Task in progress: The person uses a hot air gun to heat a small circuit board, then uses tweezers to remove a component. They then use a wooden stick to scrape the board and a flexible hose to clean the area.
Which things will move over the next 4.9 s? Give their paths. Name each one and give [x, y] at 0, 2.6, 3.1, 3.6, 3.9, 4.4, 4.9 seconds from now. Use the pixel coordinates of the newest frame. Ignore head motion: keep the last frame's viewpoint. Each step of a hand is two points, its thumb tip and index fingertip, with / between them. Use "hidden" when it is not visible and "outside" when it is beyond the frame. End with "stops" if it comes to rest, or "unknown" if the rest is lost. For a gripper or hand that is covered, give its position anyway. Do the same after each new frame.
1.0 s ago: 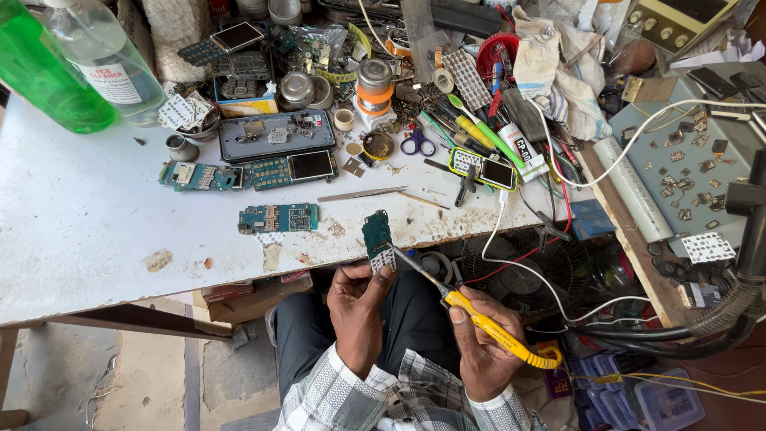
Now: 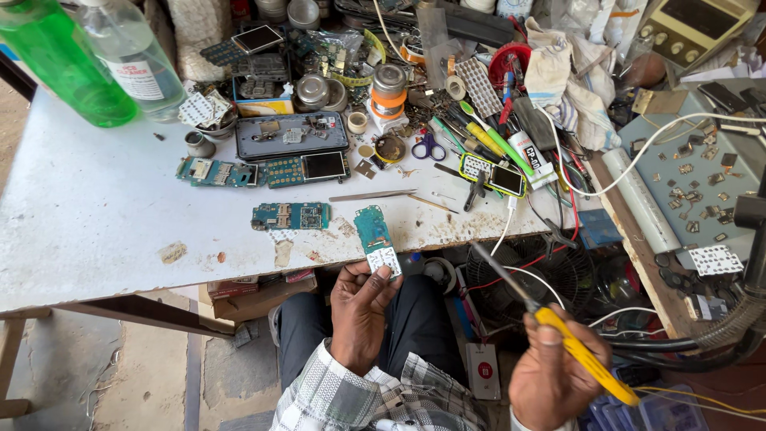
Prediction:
teal phone circuit board: [376, 238] hidden hidden [424, 284] [421, 307] [412, 307] [397, 299]
yellow soldering iron: [559, 328] outside outside hidden hidden hidden hidden
white dotted keypad sticker sheet: [383, 262] hidden hidden [423, 308] [422, 330] [414, 327] [395, 319]
right hand: [551, 330]/[575, 325] outside outside [710, 361]/[725, 347] [442, 337]/[440, 326] [431, 330]/[428, 326] [437, 226]/[434, 210]

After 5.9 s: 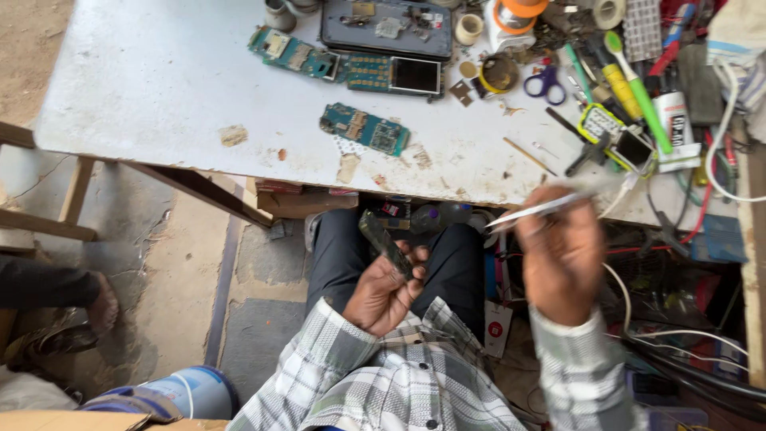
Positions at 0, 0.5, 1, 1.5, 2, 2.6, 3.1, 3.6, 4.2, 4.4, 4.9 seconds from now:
teal phone circuit board: [387, 245] [417, 192] [415, 184] [415, 187] [417, 190] [416, 185] [411, 181] stops
metal tweezers: [545, 207] [501, 207] [493, 190] [494, 194] [489, 187] [493, 199] [490, 205] [488, 204] [490, 200] [492, 200] [494, 209]
white dotted keypad sticker sheet: [427, 236] [418, 218] [416, 209] stops
left hand: [403, 268]/[405, 247] [414, 227]/[405, 217] [417, 217]/[404, 211] [419, 218]/[407, 213] [416, 220]/[406, 215] [420, 217]/[407, 212] [414, 211]/[404, 203] stops
right hand: [528, 215]/[538, 193] [482, 212]/[494, 197] [460, 196]/[472, 184] [458, 197]/[476, 188] [457, 190]/[471, 185] [462, 198]/[478, 189] stops

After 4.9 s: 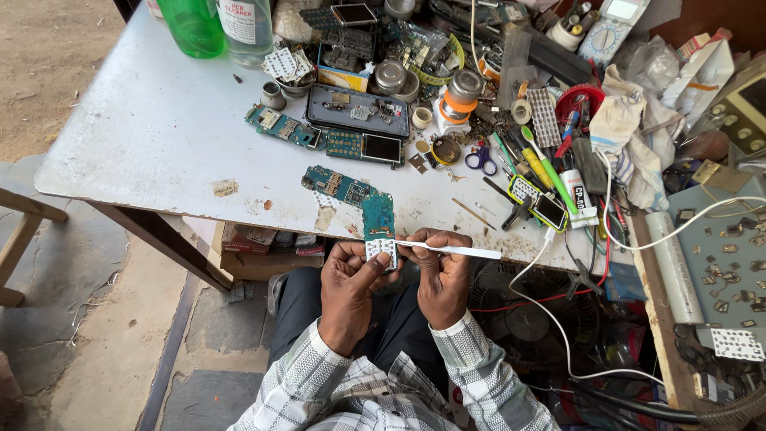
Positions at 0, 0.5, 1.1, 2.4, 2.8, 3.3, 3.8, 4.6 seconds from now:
teal phone circuit board: [379, 229] [381, 228] [381, 226] [368, 231] [371, 229] [386, 223] [408, 225] [391, 219]
metal tweezers: [446, 249] [452, 254] [451, 238] [433, 208] stops
left hand: [380, 256]/[370, 248] [385, 256]/[371, 250] [385, 255]/[372, 249] [381, 244]/[387, 234] [385, 245]/[390, 230] [393, 248]/[394, 220] [399, 248]/[396, 203] [391, 234]/[383, 198]
right hand: [419, 248]/[430, 239] [424, 249]/[434, 243] [428, 244]/[438, 233] [444, 224]/[447, 199] [404, 256]/[401, 242] [408, 246]/[411, 239] [416, 237]/[424, 232] [403, 240]/[419, 247]

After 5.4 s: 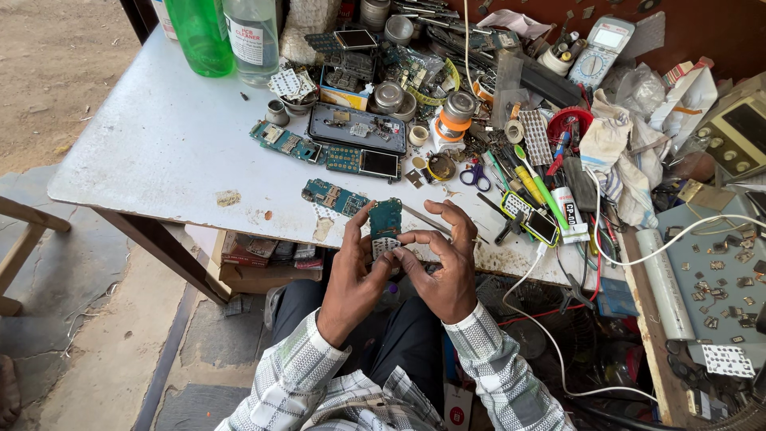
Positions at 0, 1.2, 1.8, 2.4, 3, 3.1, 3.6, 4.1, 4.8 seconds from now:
teal phone circuit board: [385, 226] [393, 220] [390, 213] stops
left hand: [385, 255]/[372, 202] [387, 252]/[398, 208] [387, 247]/[390, 196] [384, 250]/[345, 177] [383, 252]/[348, 176] [381, 252]/[343, 175] [384, 248]/[334, 175] [389, 248]/[344, 176] [378, 249]/[361, 182]
right hand: [398, 253]/[404, 239] [398, 242]/[401, 242] [400, 240]/[404, 243] [390, 239]/[401, 220] [397, 238]/[398, 236] [393, 241]/[397, 244] [398, 238]/[419, 228] [399, 244]/[404, 234] [400, 245]/[408, 246]

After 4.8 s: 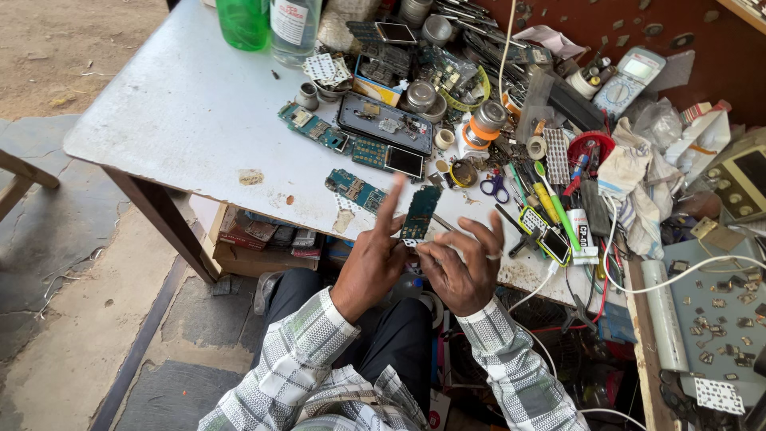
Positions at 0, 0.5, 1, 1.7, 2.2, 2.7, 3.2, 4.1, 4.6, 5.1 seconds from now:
teal phone circuit board: [419, 214] [417, 211] [417, 216] [413, 216] [411, 212] [393, 209] [265, 256] [255, 287] [266, 287] [273, 282]
white dotted keypad sticker sheet: [412, 242] [414, 245] [417, 250] [426, 249] [429, 253] [476, 279] [408, 234] [300, 165] stops
left hand: [397, 248]/[393, 179] [409, 260]/[424, 208] [413, 261]/[391, 179] [414, 243]/[424, 204] [417, 234]/[423, 199] [395, 230]/[389, 172] [248, 274]/[250, 222] [231, 304]/[243, 253] [243, 301]/[257, 255] [251, 293]/[270, 251]
right hand: [419, 247]/[428, 248] [427, 246]/[431, 245] [433, 253]/[433, 246] [441, 250]/[445, 248] [450, 254]/[445, 256] [487, 277]/[492, 296] [431, 214]/[439, 211] [307, 152]/[305, 116] [300, 181]/[286, 138] [290, 227]/[305, 157]

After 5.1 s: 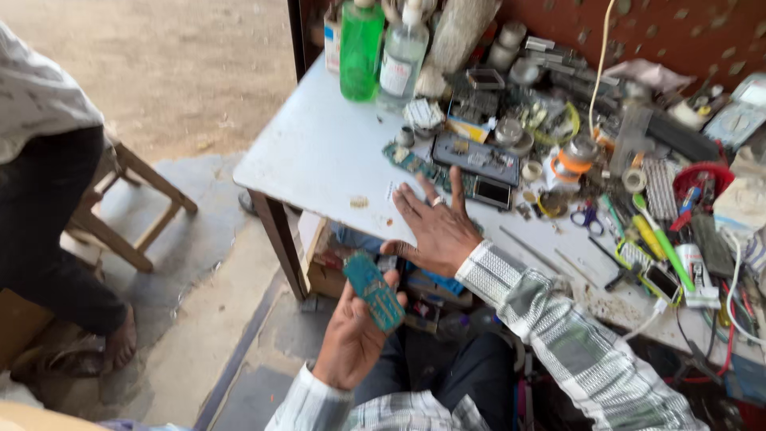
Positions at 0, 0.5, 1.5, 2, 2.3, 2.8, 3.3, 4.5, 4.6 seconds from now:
teal phone circuit board: [373, 291] [389, 284] [496, 320] [490, 324] [484, 325] [486, 330] [529, 277] [498, 275] [490, 275]
left hand: [358, 298]/[371, 265] [373, 298]/[389, 262] [479, 330]/[477, 306] [477, 331]/[469, 299] [471, 331]/[463, 300] [471, 333]/[460, 295] [498, 286]/[495, 257] [470, 290]/[488, 233] [481, 278]/[488, 227]
right hand: [388, 245]/[402, 186] [454, 222]/[456, 192] [518, 362]/[512, 355] [513, 366]/[507, 358] [507, 364]/[500, 356] [518, 360]/[508, 354] [565, 284]/[582, 274] outside outside

